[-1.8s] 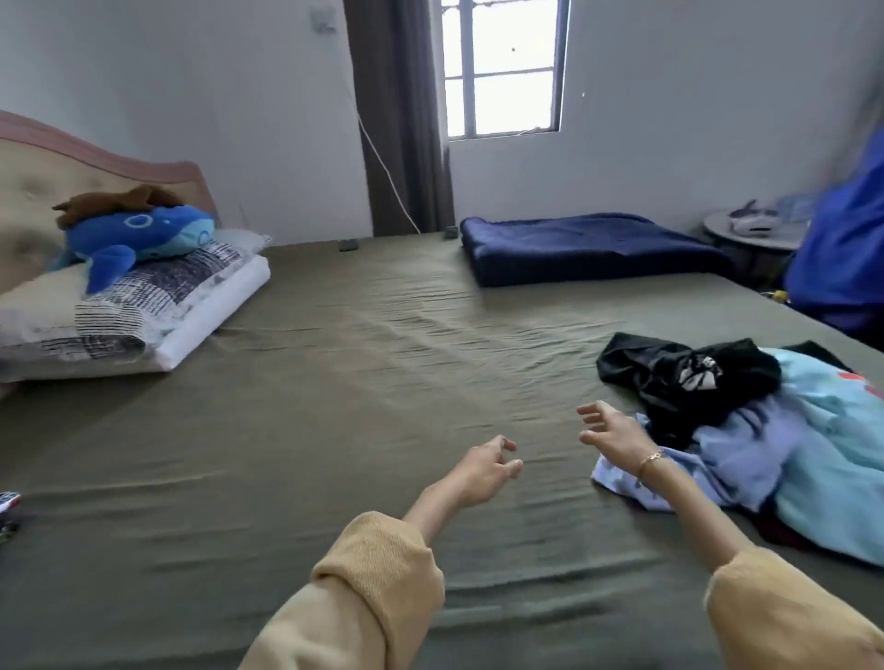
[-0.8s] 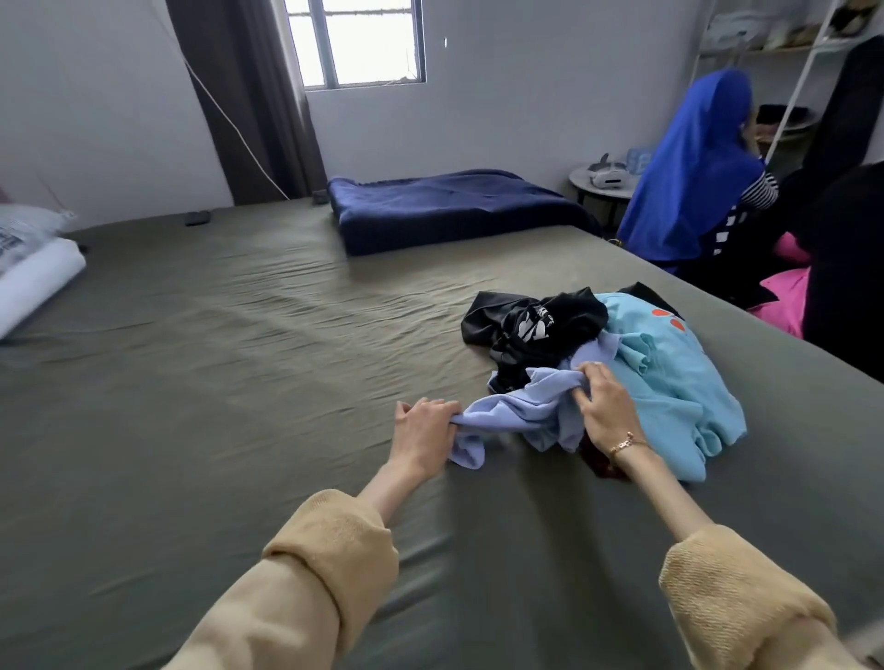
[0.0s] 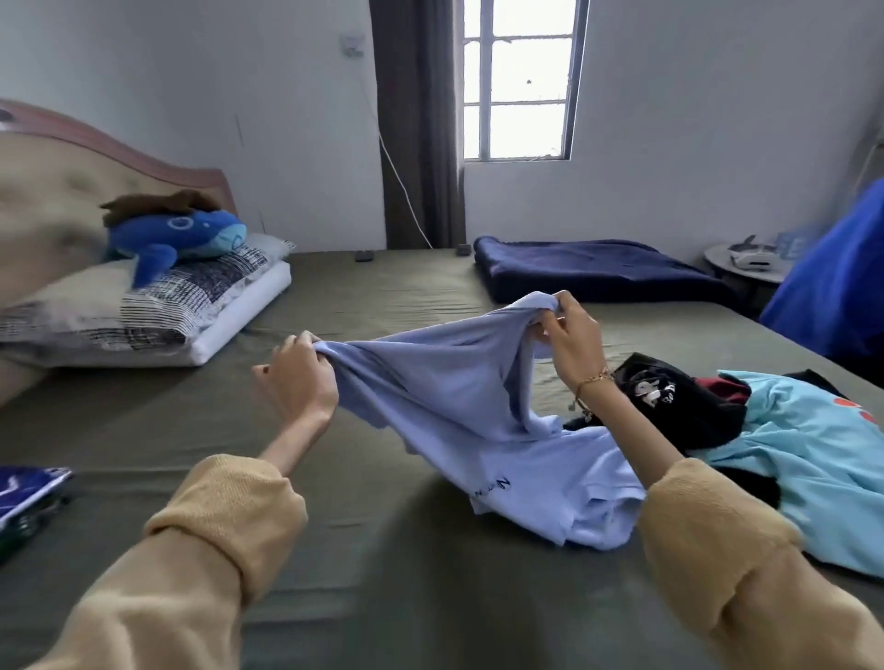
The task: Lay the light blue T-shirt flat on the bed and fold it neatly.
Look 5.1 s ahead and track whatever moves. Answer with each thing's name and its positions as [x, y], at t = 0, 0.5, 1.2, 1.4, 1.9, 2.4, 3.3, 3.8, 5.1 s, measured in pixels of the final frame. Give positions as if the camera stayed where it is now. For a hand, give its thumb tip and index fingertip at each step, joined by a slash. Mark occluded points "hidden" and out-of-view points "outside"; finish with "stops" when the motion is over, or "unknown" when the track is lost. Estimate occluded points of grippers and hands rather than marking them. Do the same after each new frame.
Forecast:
light blue printed T-shirt: [483, 421] [406, 504] [378, 518] [388, 512] [409, 506] [403, 489] [287, 484] [253, 510] [340, 426]
left hand: [303, 356]/[312, 347] [249, 482]/[257, 467] [243, 480]/[241, 487] [191, 527]/[191, 528] [376, 487]/[362, 447] [348, 438]/[347, 420] [246, 407]/[249, 411] [245, 463]/[211, 480] [265, 351]/[261, 349]
right hand: [542, 308]/[541, 320] [420, 404]/[423, 407] [387, 478]/[387, 448] [424, 506]/[428, 466] [495, 490]/[524, 442] [474, 436]/[490, 447] [376, 502]/[377, 488] [305, 447]/[307, 453] [456, 338]/[458, 328]

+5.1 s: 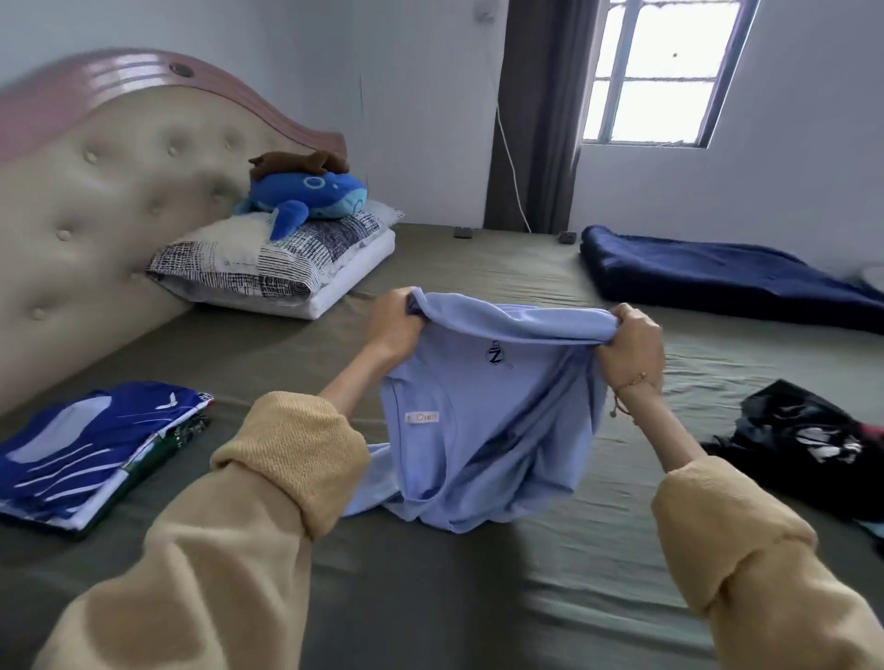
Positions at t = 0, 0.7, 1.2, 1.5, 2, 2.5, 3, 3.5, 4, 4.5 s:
light blue printed T-shirt: [483, 407] [492, 468] [507, 469] [480, 468] [453, 429] [470, 314] [491, 419] [488, 444] [501, 446] [511, 455]
left hand: [411, 318]/[415, 317] [482, 467]/[482, 432] [517, 475]/[501, 455] [421, 405]/[416, 396] [409, 383]/[414, 396] [424, 298]/[422, 269] [381, 491]/[395, 434] [372, 507]/[372, 467] [543, 536]/[554, 512] [574, 548]/[582, 545]
right hand: [603, 335]/[605, 324] [557, 448]/[562, 450] [584, 478]/[585, 470] [594, 446]/[595, 449] [520, 368]/[498, 386] [596, 325]/[608, 285] [611, 502]/[616, 475] [654, 530]/[645, 521] [670, 547]/[697, 541] [709, 584]/[717, 575]

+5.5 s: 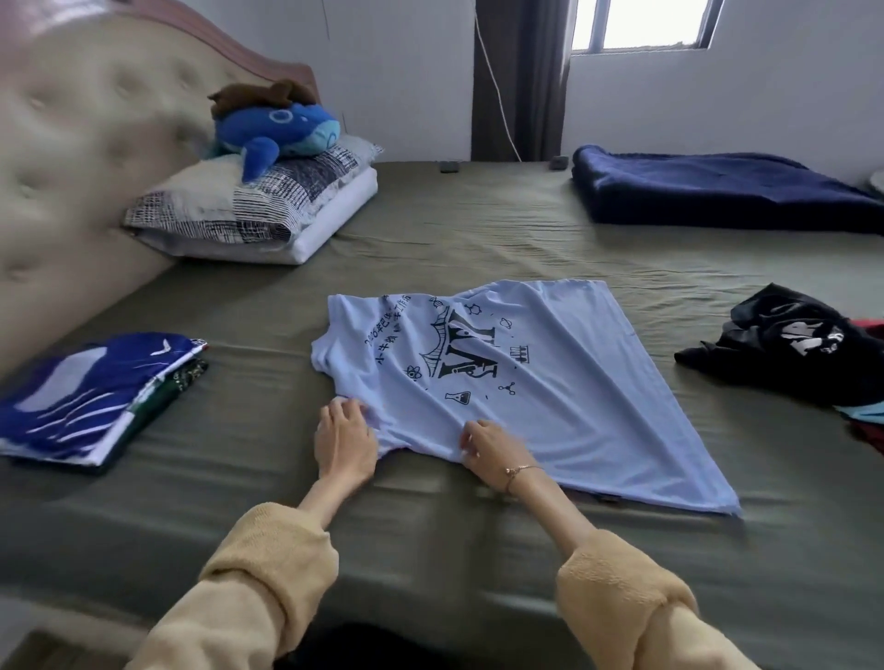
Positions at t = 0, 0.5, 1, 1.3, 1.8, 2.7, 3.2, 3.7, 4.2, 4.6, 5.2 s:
light blue printed T-shirt: [511, 380] [497, 374] [479, 383] [483, 386] [480, 388] [476, 384] [463, 382] [470, 382] [480, 355] [476, 343] [473, 348]
left hand: [363, 421]/[359, 404] [336, 414]/[338, 411] [283, 410]/[281, 405] [276, 425]/[271, 430] [271, 428]/[259, 435] [295, 398]/[266, 412] [279, 371]/[270, 391] [304, 358]/[298, 370] [360, 308]/[340, 297] [374, 324]/[371, 331] [371, 313]/[368, 308]
right hand: [466, 446]/[464, 438] [359, 451]/[346, 410] [357, 422]/[348, 416] [360, 462]/[355, 439] [352, 468]/[350, 461] [349, 430]/[343, 426] [305, 434]/[301, 399] [350, 366]/[353, 350] [408, 322]/[409, 306] [413, 315]/[410, 329] [429, 316]/[434, 304]

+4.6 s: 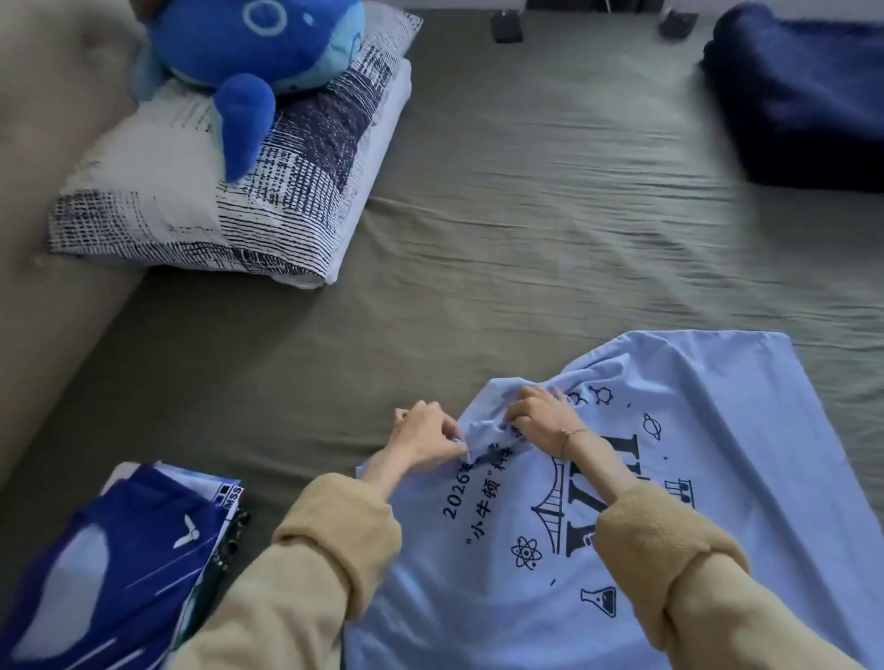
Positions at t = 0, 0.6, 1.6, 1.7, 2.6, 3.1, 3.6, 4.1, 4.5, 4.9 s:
light blue printed T-shirt: [628, 504] [625, 512] [546, 415] [538, 409] [582, 430] [605, 436] [618, 434] [619, 448] [617, 464] [611, 483]
left hand: [468, 444]/[463, 449] [457, 416]/[458, 421] [427, 300]/[422, 308] [421, 288]/[416, 296] [517, 300]/[509, 258] [647, 334]/[630, 324] [643, 304]/[625, 306] [671, 350]/[662, 311] [763, 521]/[787, 475] outside/[837, 627]
right hand: [516, 415]/[508, 423] [533, 404]/[534, 372] [506, 282]/[507, 285] [507, 276]/[508, 276] [645, 334]/[643, 325] [725, 337]/[732, 336] [784, 330]/[790, 330] [784, 373]/[819, 349] [843, 519]/[851, 474] outside

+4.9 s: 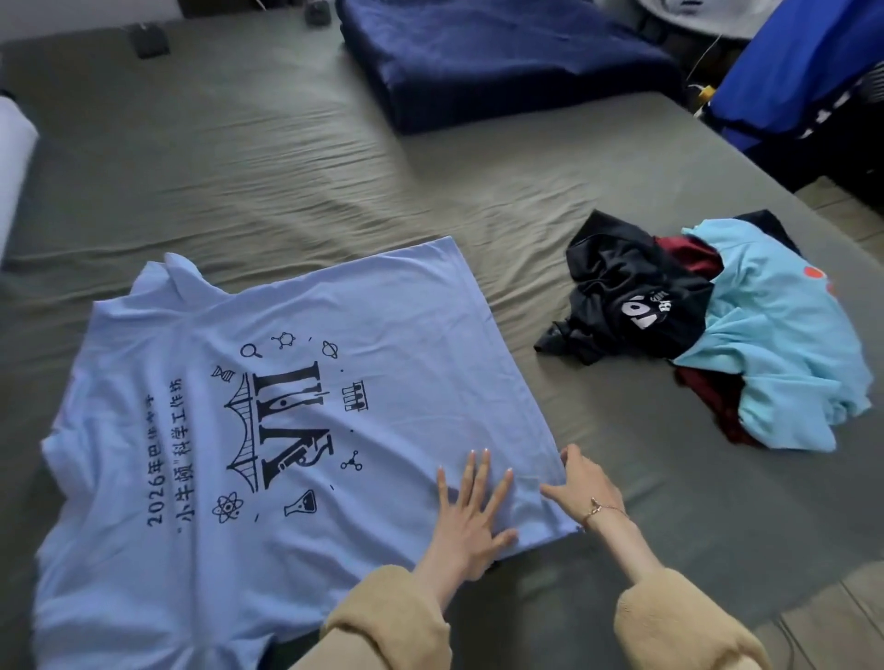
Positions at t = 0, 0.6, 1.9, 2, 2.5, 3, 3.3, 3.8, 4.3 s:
light blue printed T-shirt: [311, 428] [309, 431] [290, 449] [291, 449] [265, 460] [254, 479] [244, 490] [255, 486] [264, 469]
left hand: [515, 527]/[491, 447] [459, 564]/[486, 478] [145, 652]/[153, 630] [105, 668]/[98, 642] outside outside outside outside outside
right hand: [545, 483]/[561, 464] [555, 488]/[554, 469] outside/[247, 657] outside/[226, 655] outside outside outside outside [208, 647]/[217, 627]

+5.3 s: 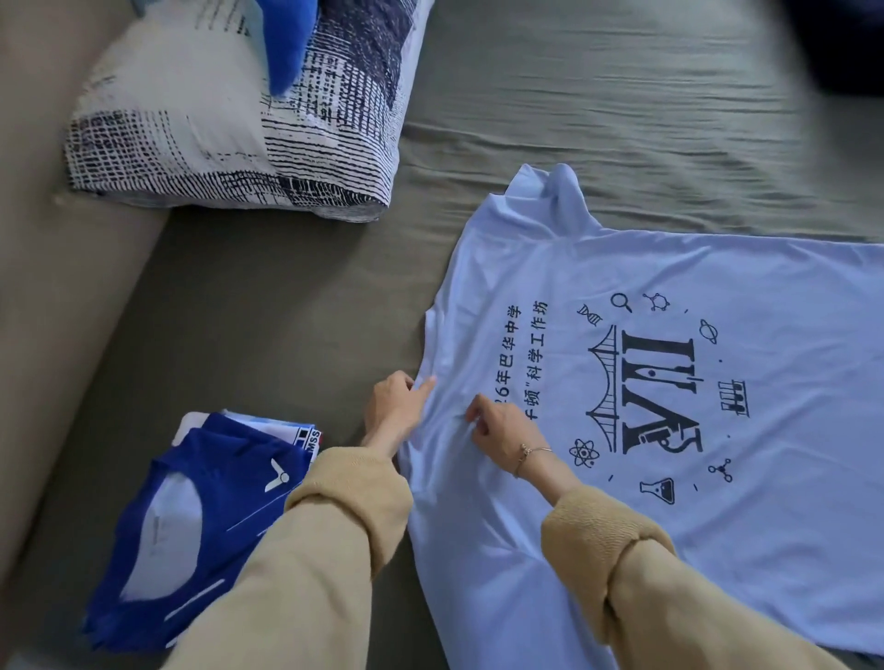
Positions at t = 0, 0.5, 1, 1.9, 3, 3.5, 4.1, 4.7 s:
light blue printed T-shirt: [663, 421] [652, 388] [656, 383] [612, 344] [626, 338] [636, 348] [661, 385] [670, 432]
left hand: [429, 375]/[413, 396] [450, 282]/[442, 293] [432, 267]/[428, 284] [507, 186]/[487, 211] [504, 176]/[495, 190] [536, 250]/[531, 214] [606, 306]/[597, 266] [660, 442]/[656, 399]
right hand: [483, 424]/[471, 415] [516, 333]/[508, 317] [512, 313]/[510, 290] [558, 199]/[584, 191] [578, 190]/[586, 174] [588, 258]/[601, 221] [754, 312]/[780, 284] [794, 446]/[824, 410]

